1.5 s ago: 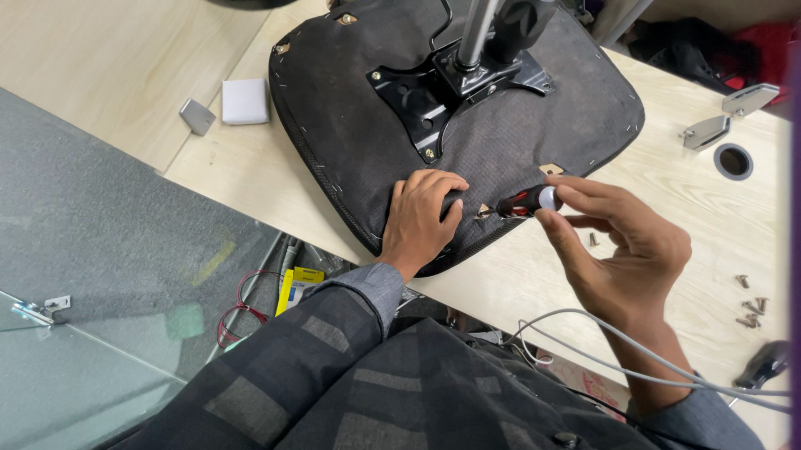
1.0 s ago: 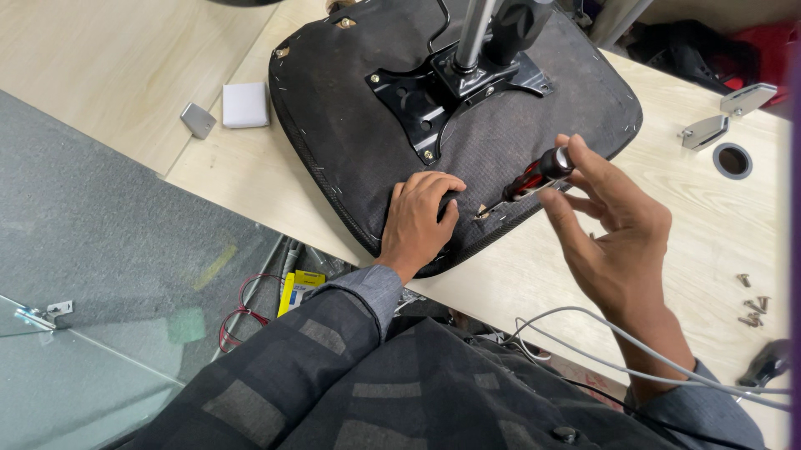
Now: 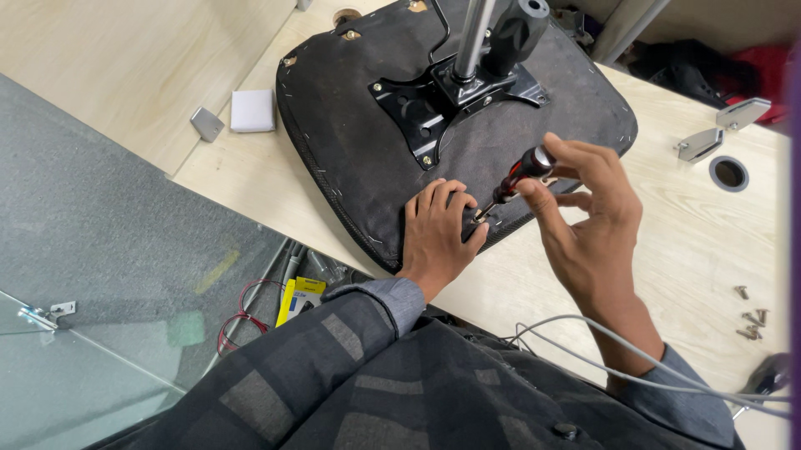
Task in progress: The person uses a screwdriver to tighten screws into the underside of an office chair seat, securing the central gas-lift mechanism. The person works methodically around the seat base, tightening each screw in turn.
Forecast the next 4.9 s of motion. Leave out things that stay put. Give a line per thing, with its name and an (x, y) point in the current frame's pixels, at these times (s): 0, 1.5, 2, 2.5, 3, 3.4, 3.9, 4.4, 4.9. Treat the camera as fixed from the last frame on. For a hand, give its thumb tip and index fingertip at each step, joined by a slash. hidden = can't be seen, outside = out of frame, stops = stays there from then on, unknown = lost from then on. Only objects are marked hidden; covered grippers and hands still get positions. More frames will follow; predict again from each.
left hand: (484, 227)/(470, 204) (484, 228)/(472, 206) (487, 228)/(473, 205) (453, 259)/(467, 191) (476, 231)/(467, 206) (483, 230)/(471, 216) stops
right hand: (518, 181)/(543, 141) (543, 172)/(542, 140) (537, 176)/(541, 149) (558, 169)/(553, 133) (557, 168)/(559, 136) (525, 173)/(542, 156) (511, 187)/(529, 168) (519, 192)/(538, 169) (546, 174)/(553, 158)

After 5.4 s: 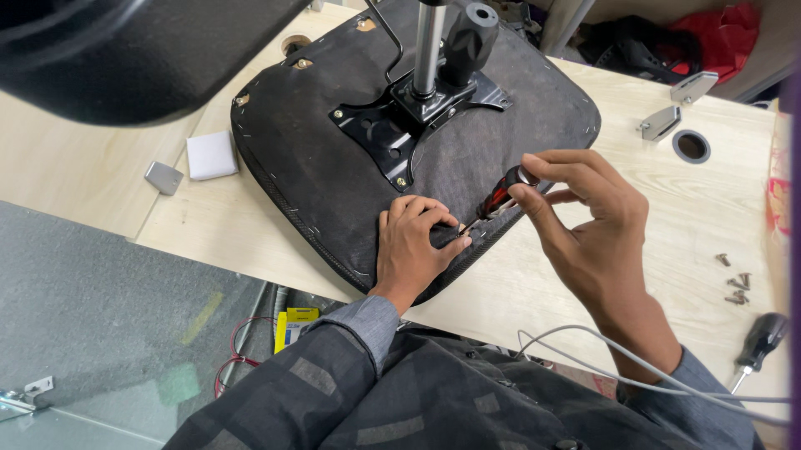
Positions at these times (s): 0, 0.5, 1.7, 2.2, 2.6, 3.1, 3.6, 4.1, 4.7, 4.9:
red and black screwdriver: (503, 194) (492, 198) (493, 194) (483, 193) (493, 192) (496, 195) (494, 194) (492, 195) (499, 201) (499, 203)
right hand: (514, 185)/(520, 162) (497, 200)/(512, 174) (496, 192)/(509, 162) (493, 198)/(492, 167) (491, 188)/(505, 155) (502, 188)/(519, 164) (505, 185)/(519, 160) (502, 203)/(509, 169) (499, 208)/(523, 175) (497, 206)/(521, 178)

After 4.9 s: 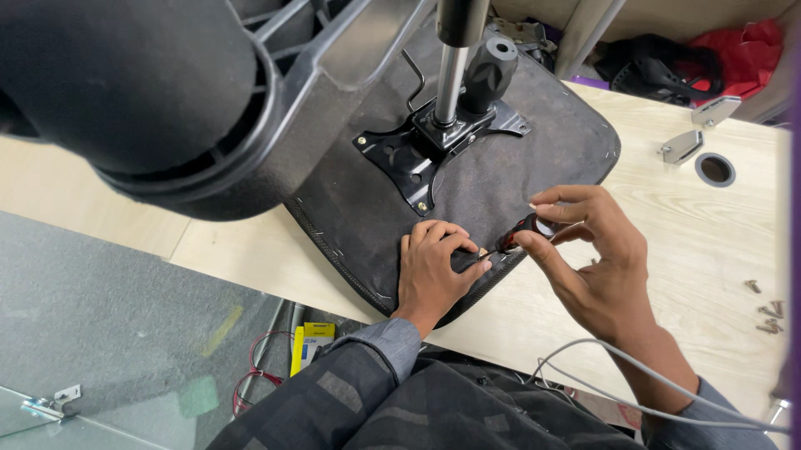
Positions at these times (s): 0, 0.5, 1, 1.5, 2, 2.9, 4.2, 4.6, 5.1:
red and black screwdriver: (521, 234) (511, 226) (518, 227) (510, 232) (507, 234) (501, 227) (503, 224) (499, 227) (512, 225)
right hand: (519, 238)/(543, 211) (530, 227)/(528, 199) (534, 232)/(536, 207) (522, 238)/(529, 218) (512, 234)/(524, 221) (496, 243)/(508, 210) (497, 244)/(530, 211) (488, 241)/(488, 190) (499, 233)/(507, 184)

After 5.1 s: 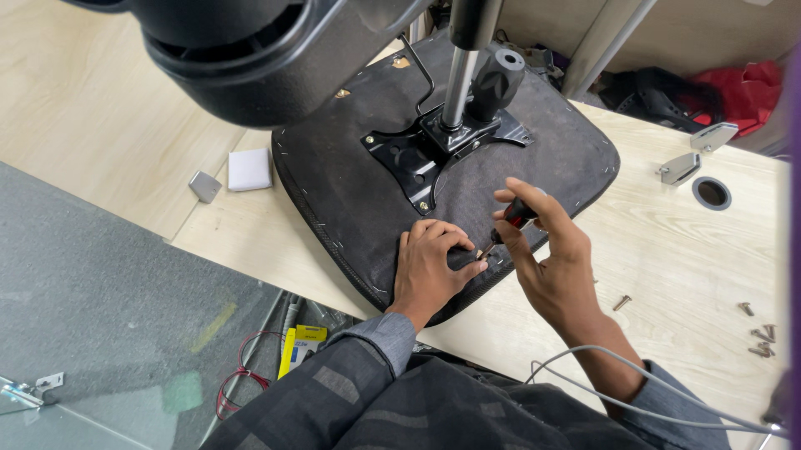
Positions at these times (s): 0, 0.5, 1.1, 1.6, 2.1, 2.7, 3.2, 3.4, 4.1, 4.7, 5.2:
red and black screwdriver: (511, 221) (503, 219) (506, 221) (504, 221) (521, 219) (510, 229) (519, 231) (517, 237) (511, 226) (505, 220) (513, 222)
left hand: (486, 268)/(467, 254) (486, 266)/(465, 254) (486, 267)/(466, 253) (480, 265)/(471, 261) (480, 266)/(474, 258) (480, 263)/(474, 259) (482, 265)/(476, 260) (481, 265)/(475, 260) (482, 266)/(474, 261) (496, 289)/(477, 246) (493, 288)/(477, 224)
right hand: (498, 229)/(509, 181) (502, 229)/(500, 184) (494, 239)/(503, 189) (489, 232)/(506, 194) (512, 220)/(545, 197) (492, 229)/(525, 217) (496, 239)/(515, 196) (502, 243)/(516, 194) (522, 238)/(506, 183) (524, 222)/(508, 170) (505, 233)/(520, 196)

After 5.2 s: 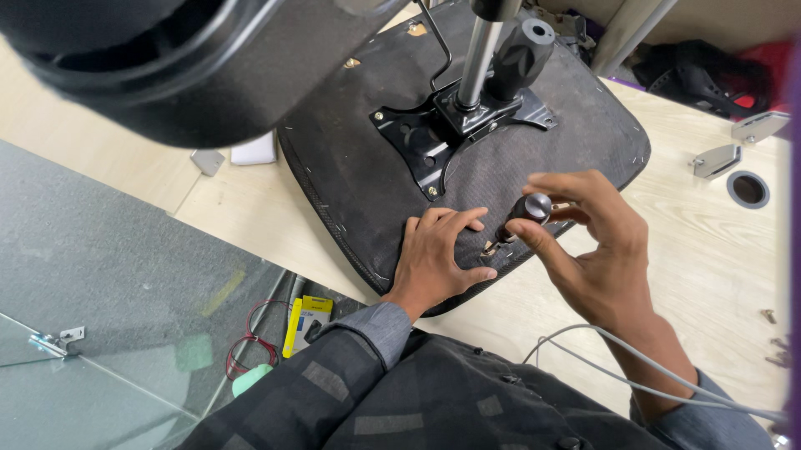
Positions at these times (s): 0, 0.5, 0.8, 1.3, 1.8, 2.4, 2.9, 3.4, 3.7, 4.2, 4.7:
red and black screwdriver: (522, 216) (518, 217) (523, 218) (523, 220) (521, 215) (511, 225) (525, 215) (506, 221) (507, 213) (517, 208) (515, 207)
right hand: (512, 228)/(532, 188) (524, 214)/(537, 190) (549, 212)/(550, 193) (533, 213)/(538, 193) (545, 221)/(547, 190) (533, 229)/(525, 201) (548, 211)/(544, 182) (517, 224)/(516, 196) (512, 234)/(513, 184) (513, 236)/(542, 179) (500, 230)/(538, 179)

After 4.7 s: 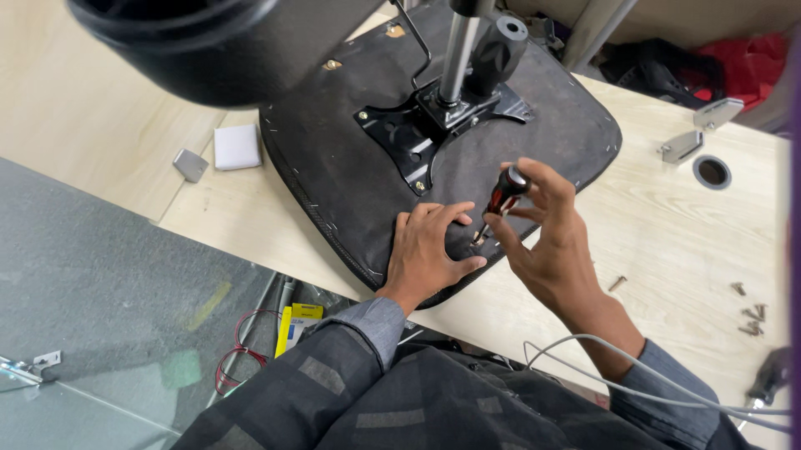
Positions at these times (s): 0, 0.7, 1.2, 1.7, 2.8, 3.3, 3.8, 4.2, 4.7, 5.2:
red and black screwdriver: (503, 195) (516, 203) (522, 203) (516, 199) (517, 197) (507, 197) (516, 201) (511, 211) (512, 206) (513, 203)
left hand: (486, 266)/(472, 207) (485, 266)/(470, 206) (477, 246)/(471, 237) (478, 247)/(472, 239) (478, 245)/(473, 238) (477, 245)/(471, 238) (477, 246)/(472, 239) (485, 254)/(470, 235) stops
right hand: (489, 218)/(524, 166) (504, 219)/(535, 177) (538, 210)/(546, 181) (521, 203)/(528, 175) (530, 192)/(534, 174) (526, 204)/(530, 177) (521, 203)/(534, 170) (501, 225)/(526, 191) (532, 202)/(534, 177) (514, 210)/(526, 179)

